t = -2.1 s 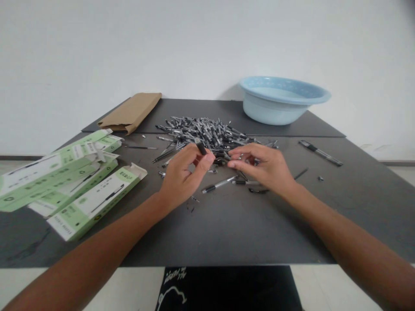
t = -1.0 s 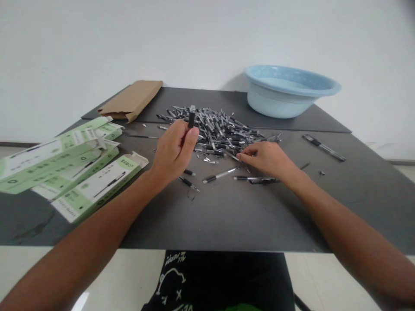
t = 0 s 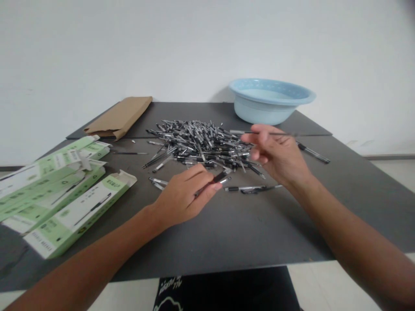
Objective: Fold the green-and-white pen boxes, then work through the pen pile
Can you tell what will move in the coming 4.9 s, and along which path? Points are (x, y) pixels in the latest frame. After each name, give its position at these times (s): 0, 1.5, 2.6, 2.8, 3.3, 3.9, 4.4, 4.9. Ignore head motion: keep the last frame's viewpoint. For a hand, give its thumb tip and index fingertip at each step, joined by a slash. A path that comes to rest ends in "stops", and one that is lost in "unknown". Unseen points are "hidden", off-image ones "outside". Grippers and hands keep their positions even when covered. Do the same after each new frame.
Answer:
clear pen barrel with black grip: (209, 184) (217, 194) (212, 190) (212, 187) (194, 152) (176, 141) (150, 132) (155, 130)
thin black ink refill: (263, 133) (287, 149) hidden hidden hidden hidden hidden hidden
left hand: (216, 184)/(211, 191) (225, 198)/(222, 200) (224, 194)/(224, 190) (223, 191)/(223, 185) (202, 160)/(200, 146) (183, 146)/(185, 134) (155, 134)/(165, 129) (157, 134)/(168, 131)
right hand: (257, 134)/(250, 132) (272, 149)/(256, 180) (260, 170)/(259, 170) (257, 166)/(255, 166) (258, 192)/(255, 190) (235, 173)/(231, 171) (203, 176)/(203, 176) (197, 177)/(198, 176)

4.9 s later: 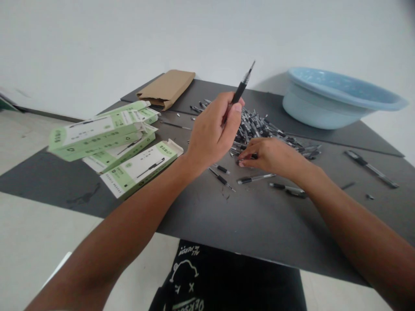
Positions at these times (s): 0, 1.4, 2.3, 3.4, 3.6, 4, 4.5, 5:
clear pen barrel with black grip: (233, 102) (265, 172) (272, 178) (287, 187) (291, 192) (294, 195) (295, 198) (302, 198)
small silver pen tip: (238, 162) (327, 168) (329, 175) (312, 177) (300, 171) (300, 171) (302, 174) (311, 174)
left hand: (238, 106)/(242, 106) (268, 174)/(272, 175) (272, 180)/(283, 180) (294, 197)/(289, 197) (298, 198)/(297, 204) (302, 199)/(302, 209) (303, 202)/(303, 214) (302, 205)/(302, 221)
right hand: (240, 162)/(238, 161) (320, 178)/(321, 164) (326, 186)/(338, 173) (312, 198)/(305, 170) (341, 178)/(298, 161) (347, 177)/(284, 159) (347, 180)/(294, 159) (315, 186)/(297, 181)

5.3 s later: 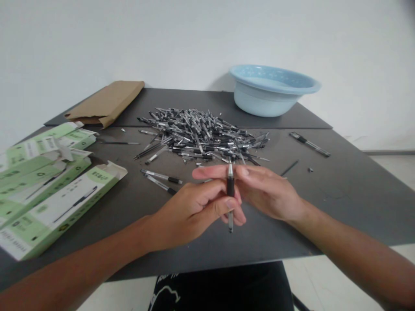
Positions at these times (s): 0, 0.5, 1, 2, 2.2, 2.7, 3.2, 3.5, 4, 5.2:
clear pen barrel with black grip: (230, 200) (230, 199) (229, 200) (230, 206) (231, 206) (230, 204) (231, 204) (232, 202) (222, 191) (176, 153)
small silver pen tip: (230, 169) (236, 172) (233, 169) (237, 178) (237, 179) (236, 178) (234, 180) (236, 180) (223, 162) (177, 129)
left hand: (239, 203)/(241, 219) (235, 203)/(238, 216) (240, 202)/(240, 220) (242, 211)/(242, 228) (242, 210)/(243, 227) (240, 208)/(240, 224) (239, 210)/(241, 223) (240, 210)/(240, 220) (229, 190)/(230, 198) (178, 140)/(184, 162)
right hand: (238, 162)/(198, 173) (232, 180)/(223, 179) (231, 174)/(220, 171) (232, 190)/(221, 185) (232, 193)/(222, 189) (232, 189)/(223, 185) (232, 197)/(220, 184) (262, 172)/(223, 157) (256, 126)/(252, 142) (259, 160)/(258, 157)

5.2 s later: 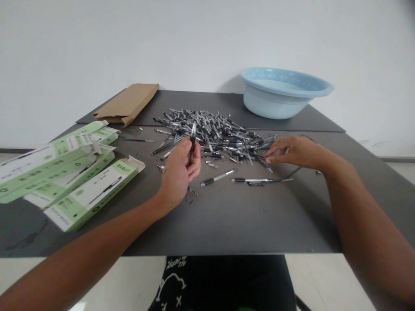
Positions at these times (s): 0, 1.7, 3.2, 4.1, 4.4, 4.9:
clear pen barrel with black grip: (192, 149) (172, 135) hidden (183, 135) (184, 136) (190, 140)
small silver pen tip: (194, 129) (176, 120) hidden (188, 124) (190, 125) (197, 129)
left hand: (195, 138)/(198, 158) (169, 129)/(176, 150) unknown
right hand: (266, 160)/(265, 158) (205, 165)/(204, 162) (302, 160)/(298, 155) (271, 137)/(265, 135) (262, 132)/(262, 132) (257, 135)/(260, 136)

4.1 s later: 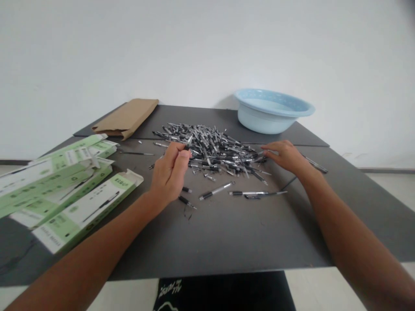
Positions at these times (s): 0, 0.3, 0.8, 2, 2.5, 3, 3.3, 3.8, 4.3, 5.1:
clear pen barrel with black grip: (185, 151) (186, 152) (192, 156) (206, 173) (214, 189) (215, 195) (216, 194) (220, 191) (218, 185) (223, 187)
small silver pen tip: (190, 141) (192, 142) (199, 145) (220, 164) (231, 178) (233, 184) (235, 182) hidden hidden hidden
clear pen cap with black clip: hidden hidden hidden (264, 136) (252, 167) (254, 169) (252, 173) (242, 179) (235, 179) (236, 182)
left hand: (184, 152)/(188, 158) (186, 153)/(189, 161) (192, 156)/(194, 163) (209, 173)/(209, 179) (219, 190)/(220, 193) (221, 195)/(225, 195) (223, 195)/(226, 196) (225, 192)/(223, 194) (225, 187)/(213, 187) (228, 192)/(212, 195)
right hand: (265, 151)/(259, 149) (257, 146)/(256, 146) (252, 149)/(255, 150) (262, 136)/(256, 136) (249, 170)/(245, 169) (248, 172)/(248, 168) (243, 179)/(245, 173) (238, 184)/(236, 175) (243, 178)/(234, 173) (241, 183)/(230, 177)

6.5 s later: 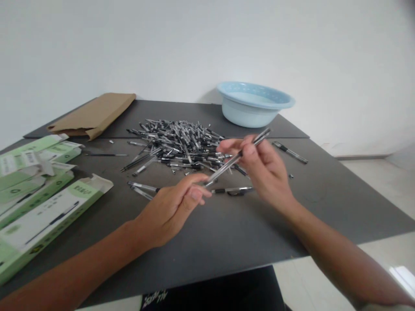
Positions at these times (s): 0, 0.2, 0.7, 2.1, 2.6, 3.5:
clear pen barrel with black grip: (235, 159) (299, 108) (289, 150) (290, 152) (289, 149) (287, 149)
clear pen cap with black clip: (261, 136) (311, 89) (280, 149) (278, 146) stops
left hand: (198, 191)/(208, 182) (193, 189)/(205, 174) (194, 191)/(206, 179) (198, 190)/(204, 184) (199, 186)/(198, 179) (156, 142)/(157, 144)
right hand: (247, 149)/(239, 152) (295, 105)/(280, 112) (282, 153)/(279, 151) (289, 150)/(294, 146) (281, 150)/(286, 144) (281, 150)/(286, 145)

